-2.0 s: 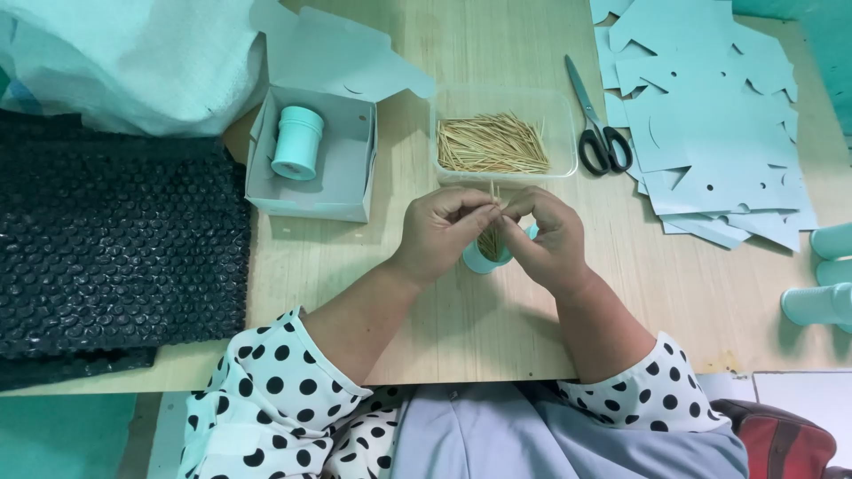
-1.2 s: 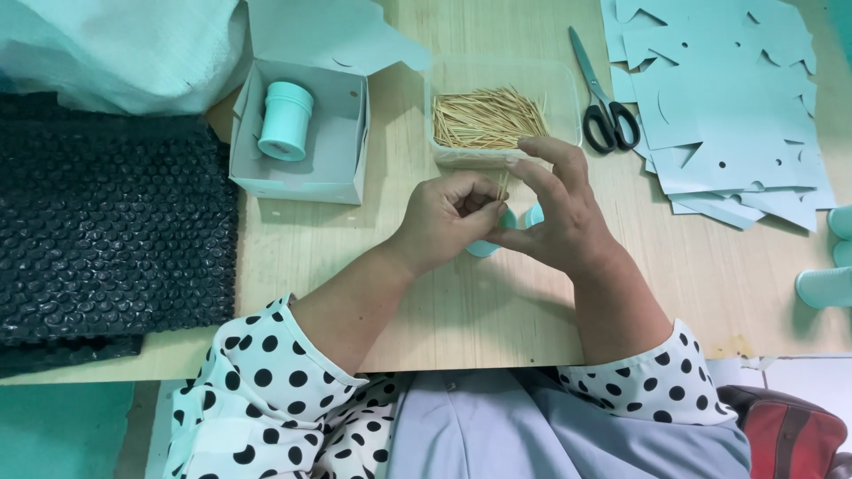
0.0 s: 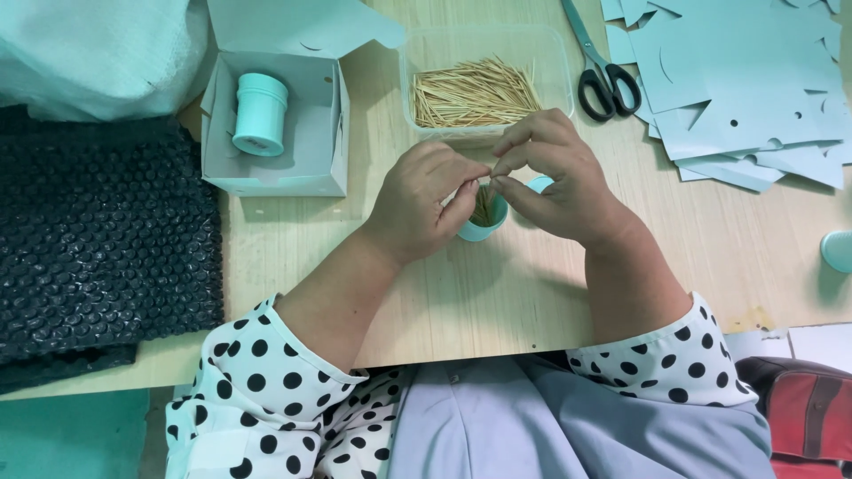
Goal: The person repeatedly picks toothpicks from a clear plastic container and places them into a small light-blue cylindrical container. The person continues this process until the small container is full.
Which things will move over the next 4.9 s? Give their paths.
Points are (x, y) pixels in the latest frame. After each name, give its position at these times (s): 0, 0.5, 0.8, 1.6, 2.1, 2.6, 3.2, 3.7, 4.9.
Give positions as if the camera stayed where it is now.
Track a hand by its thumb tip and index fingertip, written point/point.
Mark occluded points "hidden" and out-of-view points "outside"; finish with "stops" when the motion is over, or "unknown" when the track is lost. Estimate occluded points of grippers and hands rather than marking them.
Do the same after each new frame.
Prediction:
small bunch of toothpicks: hidden hidden hidden hidden hidden hidden (477, 72) (468, 57) (458, 49)
left hand: (478, 176)/(489, 176) (476, 177)/(480, 175) (460, 156)/(466, 153) (464, 104)/(458, 117) (466, 108)/(456, 123) (463, 108)/(460, 124) (451, 82)/(468, 67) (467, 44)/(472, 37) (444, 26)/(450, 37)
right hand: (492, 173)/(498, 177) (487, 175)/(490, 169) (527, 121)/(523, 115) (503, 95)/(496, 98) (491, 103)/(488, 105) (494, 106)/(483, 100) (495, 77)/(498, 75) (508, 52)/(504, 49) (488, 74)/(492, 79)

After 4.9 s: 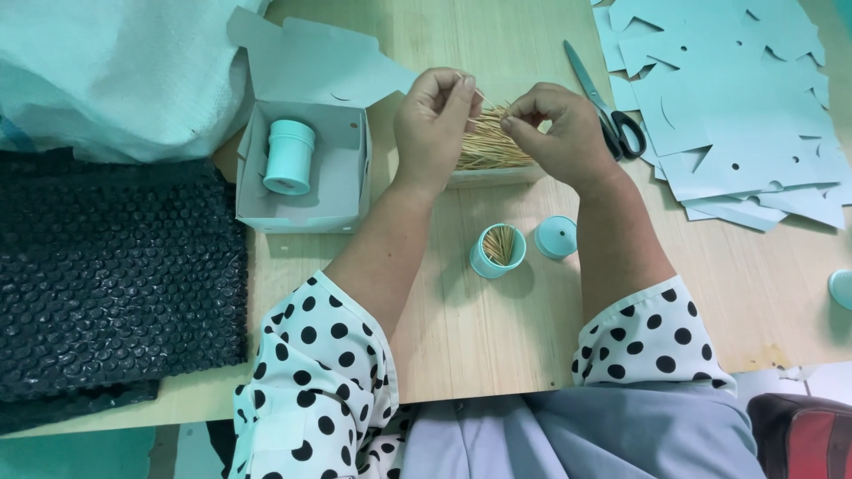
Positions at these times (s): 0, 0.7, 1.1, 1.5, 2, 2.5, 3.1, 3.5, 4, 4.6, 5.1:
small bunch of toothpicks: (479, 101) (517, 109) (510, 167) (477, 249) (482, 259) (488, 257) (500, 258) (510, 236) (503, 240) hidden hidden
single toothpick: hidden hidden hidden hidden hidden hidden hidden hidden (438, 272) (460, 268) (487, 263)
left hand: (469, 82)/(474, 91) (523, 128)/(518, 121) (516, 179)/(516, 187) (482, 256)/(479, 266) (486, 270)/(489, 269) (489, 274)/(490, 270) (502, 272)/(506, 260) (478, 250)/(484, 239) (422, 260)/(428, 257) (409, 258)/(428, 271) (467, 265)/(475, 264)
right hand: (506, 121)/(510, 127) (521, 99)/(523, 106) (511, 167)/(511, 164) (466, 292)/(477, 202) (470, 283)/(465, 232) (495, 257)/(485, 233) (503, 254)/(505, 257) (517, 220)/(516, 220) (515, 229)/(516, 225) (504, 223)/(509, 229) (489, 261)/(496, 260)

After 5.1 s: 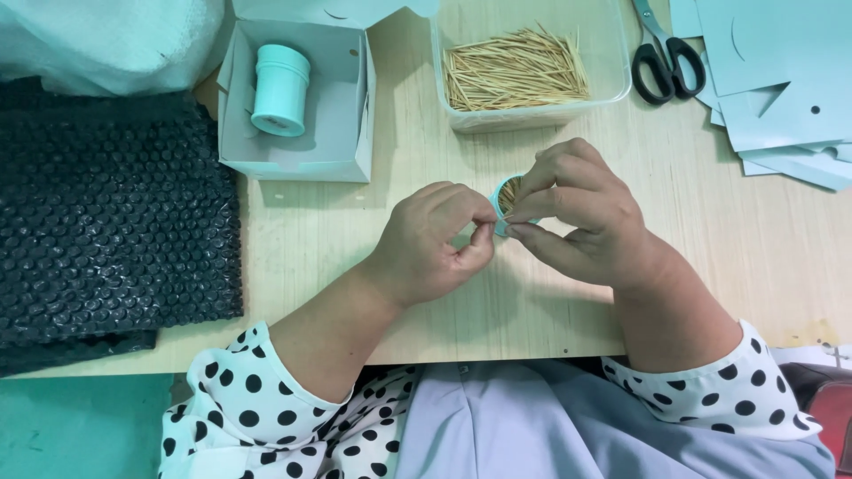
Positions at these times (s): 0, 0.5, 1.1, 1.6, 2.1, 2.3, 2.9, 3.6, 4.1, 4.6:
single toothpick: (503, 222) (531, 198) (520, 195) hidden hidden hidden hidden hidden hidden hidden
left hand: (480, 223)/(489, 223) (476, 203)/(496, 194) (476, 208)/(499, 192) (476, 209)/(497, 191) (526, 334)/(536, 328) outside outside (486, 33)/(508, 33) (460, 56)/(465, 77) outside
right hand: (506, 220)/(514, 219) (552, 181)/(556, 186) (526, 179)/(530, 185) (553, 173)/(526, 185) (572, 135)/(563, 131) (570, 132)/(565, 129) (585, 108)/(575, 103) (538, 44)/(527, 52) (531, 70)/(529, 75) (532, 39)/(528, 39)

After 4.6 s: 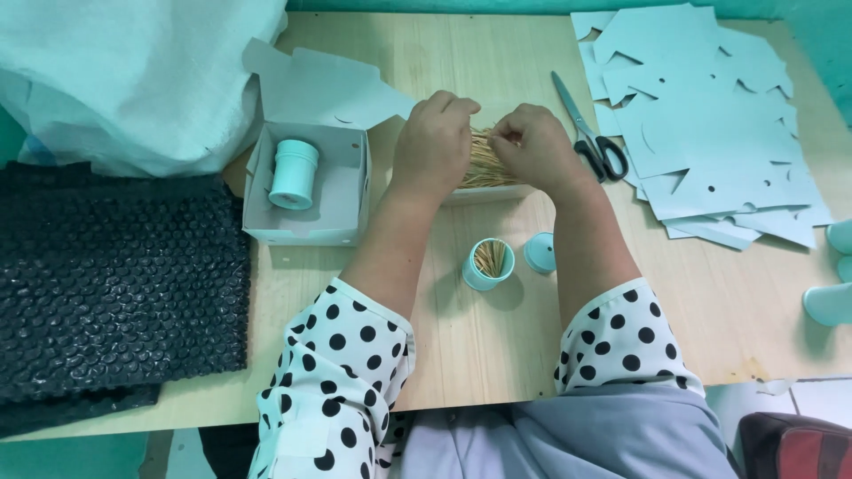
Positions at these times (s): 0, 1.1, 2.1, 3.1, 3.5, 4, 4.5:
small bunch of toothpicks: hidden (515, 161) (461, 265) (454, 259) (461, 271) (500, 249) (495, 256)
left hand: (459, 116)/(472, 111) (514, 154)/(522, 153) (463, 276)/(467, 275) (454, 271)/(459, 268) (462, 276)/(467, 273) (475, 254)/(501, 242) (456, 255)/(491, 250)
right hand: (496, 140)/(493, 139) (527, 126)/(518, 134) (446, 295)/(457, 230) (457, 280)/(457, 241) (460, 269)/(458, 264) (511, 240)/(514, 240) (500, 244)/(499, 244)

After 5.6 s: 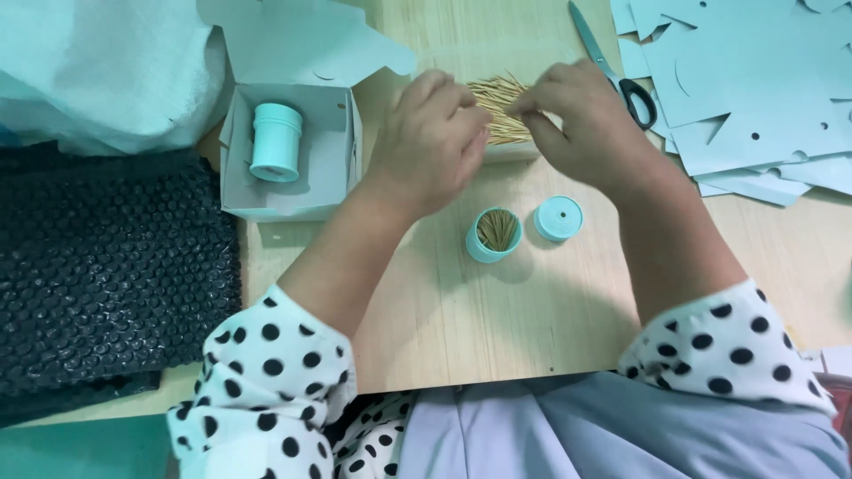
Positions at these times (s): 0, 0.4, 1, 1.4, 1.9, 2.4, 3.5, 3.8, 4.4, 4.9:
small bunch of toothpicks: hidden hidden hidden hidden (484, 56) (472, 61) (479, 68) (497, 85) (456, 247) (462, 253)
left hand: (480, 132)/(483, 126) (479, 93)/(468, 102) (471, 91)/(467, 96) (453, 84)/(473, 54) (484, 67)/(457, 26) (477, 63)/(484, 67) (480, 61)/(487, 69) (497, 84)/(500, 100) (469, 265)/(467, 263) (468, 269)/(469, 266)
right hand: (525, 117)/(509, 117) (498, 118)/(497, 115) (495, 119)/(493, 116) (501, 98)/(499, 108) (499, 74)/(501, 79) (499, 74)/(502, 75) (497, 65)/(521, 53) (508, 65)/(529, 52) (443, 308)/(453, 238) (444, 302)/(440, 244)

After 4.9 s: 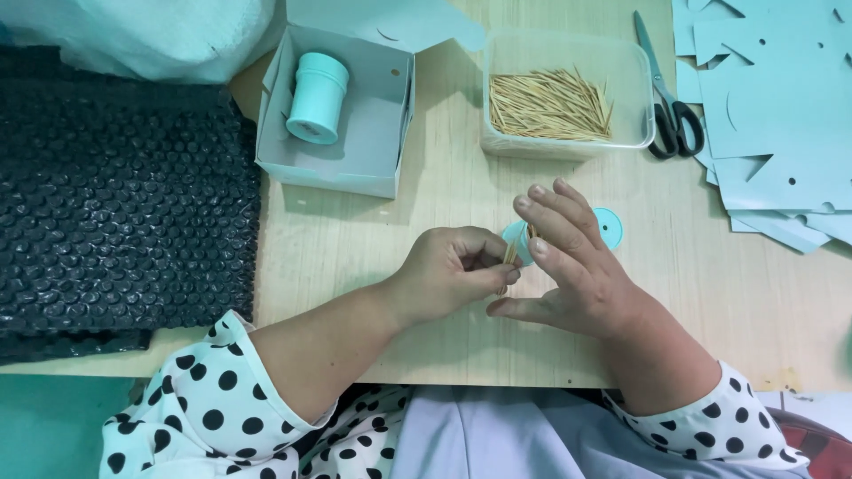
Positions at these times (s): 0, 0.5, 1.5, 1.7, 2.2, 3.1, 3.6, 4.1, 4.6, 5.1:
small bunch of toothpicks: (511, 251) (506, 253) (567, 237) (570, 224) (553, 224) hidden hidden hidden hidden hidden
small bunch of toothpicks: hidden hidden hidden hidden hidden hidden hidden hidden (567, 65) (593, 69)
left hand: (516, 270)/(515, 266) (510, 265)/(514, 261) (532, 284)/(541, 241) (526, 273)/(537, 235) (518, 270)/(533, 235) (555, 186)/(564, 160) (547, 85)/(536, 82) (512, 96)/(519, 102) (567, 63)/(583, 55) (597, 92)/(595, 87)
right hand: (483, 300)/(520, 241) (489, 300)/(526, 228) (587, 223)/(589, 226) (586, 204)/(588, 206) (560, 219)/(557, 209) (589, 111)/(584, 103) (575, 109)/(580, 117) (567, 112)/(570, 130) (578, 71)/(578, 78) (594, 66)/(593, 72)

